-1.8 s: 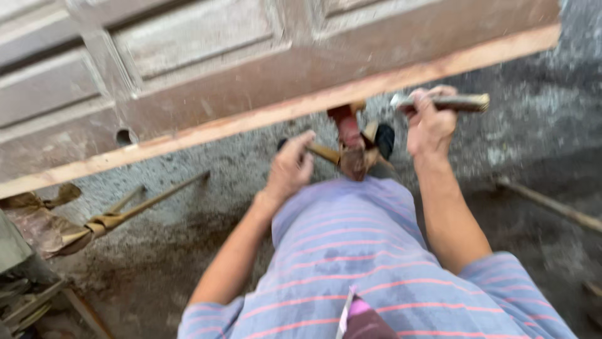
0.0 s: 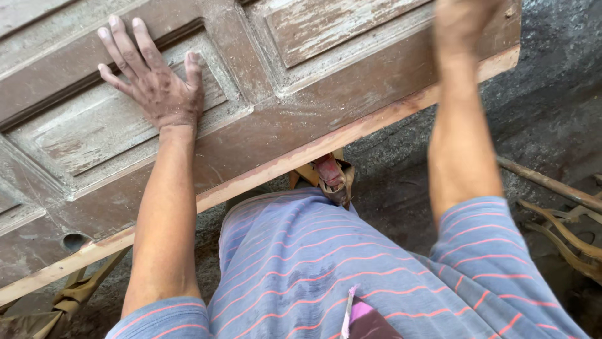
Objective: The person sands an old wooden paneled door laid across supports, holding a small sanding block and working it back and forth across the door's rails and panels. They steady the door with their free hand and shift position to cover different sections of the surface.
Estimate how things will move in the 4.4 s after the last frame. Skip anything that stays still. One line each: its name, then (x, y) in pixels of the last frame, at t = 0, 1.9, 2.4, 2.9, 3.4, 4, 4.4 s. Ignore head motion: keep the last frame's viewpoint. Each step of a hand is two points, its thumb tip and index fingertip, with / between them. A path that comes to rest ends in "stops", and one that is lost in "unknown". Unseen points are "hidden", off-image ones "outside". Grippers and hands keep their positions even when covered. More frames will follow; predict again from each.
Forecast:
wooden-handled scraper chisel: hidden (381, 13) (356, 17) (334, 21) outside outside outside
left hand: (189, 51)/(137, 19) (184, 48)/(129, 18) (188, 50)/(134, 19) (194, 47)/(144, 16) (193, 47)/(141, 17) (198, 48)/(142, 17) (201, 49)/(149, 19)

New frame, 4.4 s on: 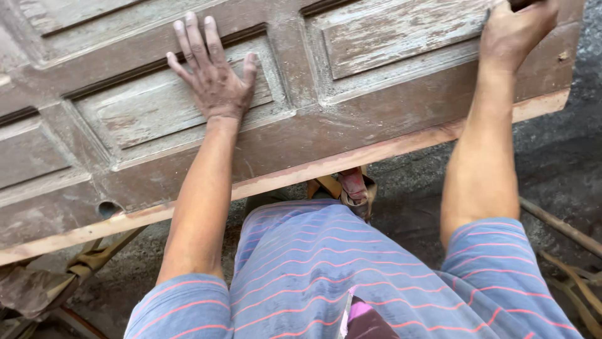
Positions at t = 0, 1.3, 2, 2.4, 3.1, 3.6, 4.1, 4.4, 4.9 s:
wooden-handled scraper chisel: (520, 4) (428, 42) (446, 42) (454, 25) outside outside outside outside (361, 49)
left hand: (249, 52)/(208, 19) (247, 53)/(208, 20) (244, 53)/(206, 20) (241, 56)/(203, 23) (242, 62)/(203, 30) (236, 62)/(197, 30) (237, 62)/(197, 29) (240, 62)/(201, 30) (236, 53)/(197, 19)
right hand: outside (406, 23)/(410, 24) (422, 18)/(425, 17) (434, 9)/(438, 6) outside outside outside outside (340, 30)/(338, 31)

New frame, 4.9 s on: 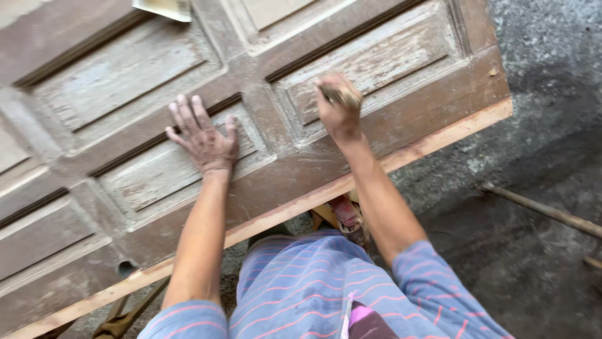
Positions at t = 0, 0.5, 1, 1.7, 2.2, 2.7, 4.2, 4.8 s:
wooden-handled scraper chisel: (336, 94) (368, 128) (337, 162) (294, 188) (293, 160) (305, 155) (311, 165) (294, 164)
left hand: (231, 116)/(195, 96) (260, 85)/(225, 62) (282, 130)/(286, 131) (295, 179)/(300, 191) (294, 185)/(293, 182) (312, 175)/(307, 159) (284, 181)/(274, 181) (277, 177)/(270, 178)
right hand: (314, 82)/(314, 83) (346, 120)/(348, 117) (326, 146)/(326, 145) (299, 164)/(301, 157) (299, 157)/(306, 148) (294, 163)/(308, 141) (304, 172)/(317, 149) (292, 171)/(300, 153)

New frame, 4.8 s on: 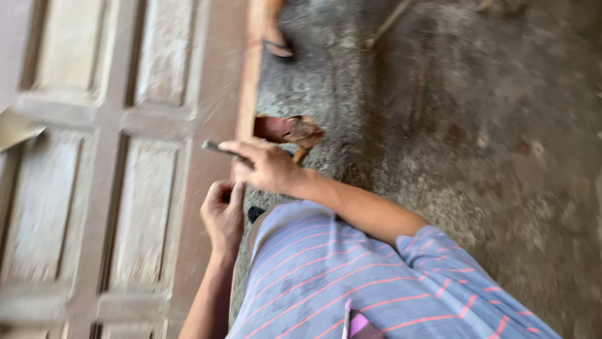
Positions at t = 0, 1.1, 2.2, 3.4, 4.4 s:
wooden-handled scraper chisel: (231, 153) (226, 75) (220, 52) (217, 23) (217, 3)
left hand: (242, 181)/(240, 188) (179, 144)/(140, 145) (195, 152)/(152, 156) stops
right hand: (238, 161)/(224, 141) (229, 81)/(219, 69) (207, 68)/(206, 58) (206, 54)/(211, 58) (202, 32)/(210, 42)

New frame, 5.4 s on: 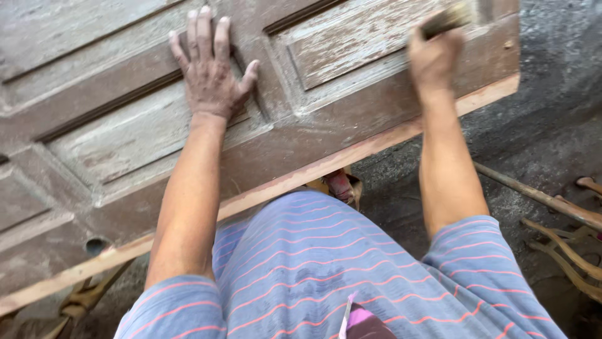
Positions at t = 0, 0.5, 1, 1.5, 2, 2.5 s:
wooden-handled scraper chisel: (442, 22) (398, 48) (413, 37) (489, 8) (496, 9) (499, 8)
right hand: (396, 31)/(394, 33) (394, 30)/(396, 32) (395, 23)/(394, 39) outside (464, 7)/(471, 1) (465, 6)/(465, 8)

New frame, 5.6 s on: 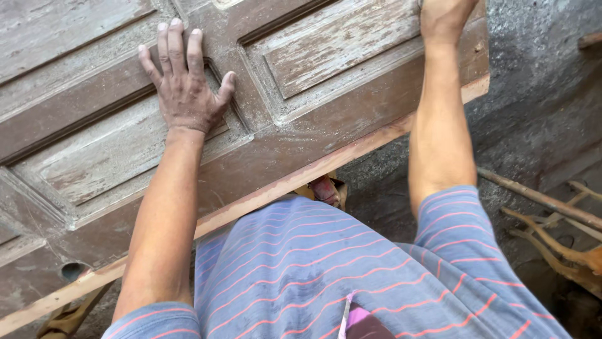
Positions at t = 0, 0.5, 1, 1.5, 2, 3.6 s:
wooden-handled scraper chisel: hidden hidden hidden (301, 41) (353, 14) (422, 18)
left hand: (234, 70)/(197, 25) (240, 68)/(202, 20) (242, 66)/(203, 20) (244, 65)/(206, 22) (247, 65)/(208, 19) (236, 68)/(196, 24)

